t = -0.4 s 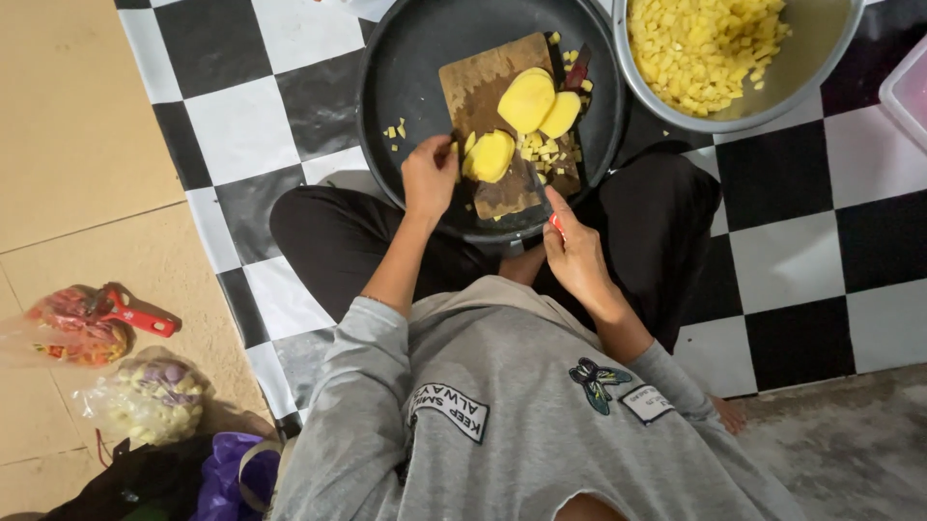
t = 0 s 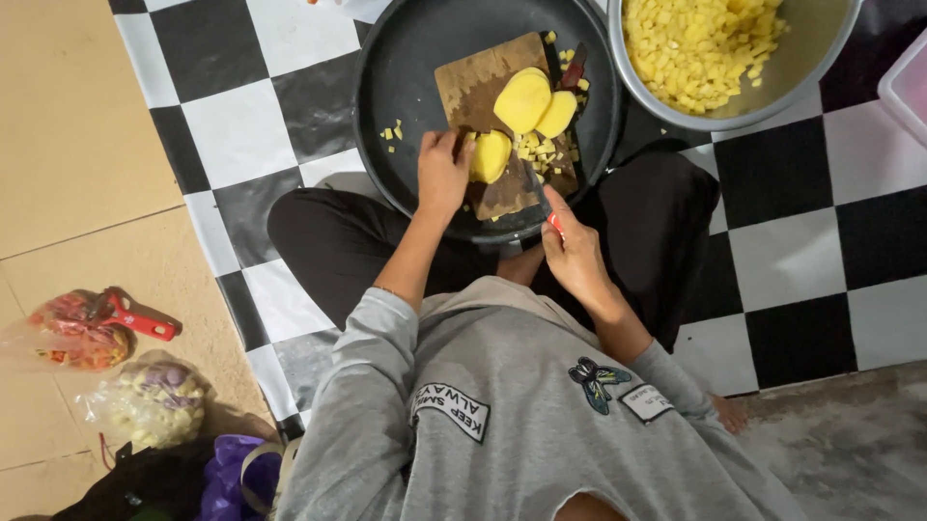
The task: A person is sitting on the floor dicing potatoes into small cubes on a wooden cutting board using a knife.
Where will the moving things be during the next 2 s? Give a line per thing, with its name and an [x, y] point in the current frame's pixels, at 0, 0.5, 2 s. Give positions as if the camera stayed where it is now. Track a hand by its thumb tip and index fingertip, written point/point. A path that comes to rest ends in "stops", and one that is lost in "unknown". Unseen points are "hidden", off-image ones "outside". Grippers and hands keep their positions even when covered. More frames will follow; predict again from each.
red-handled knife: [543, 198] [542, 195] [513, 157]
left hand: [474, 146]/[460, 133] [506, 175]/[468, 138] [497, 179]/[473, 135]
right hand: [546, 231]/[544, 189] [549, 231]/[548, 188] [526, 197]/[521, 173]

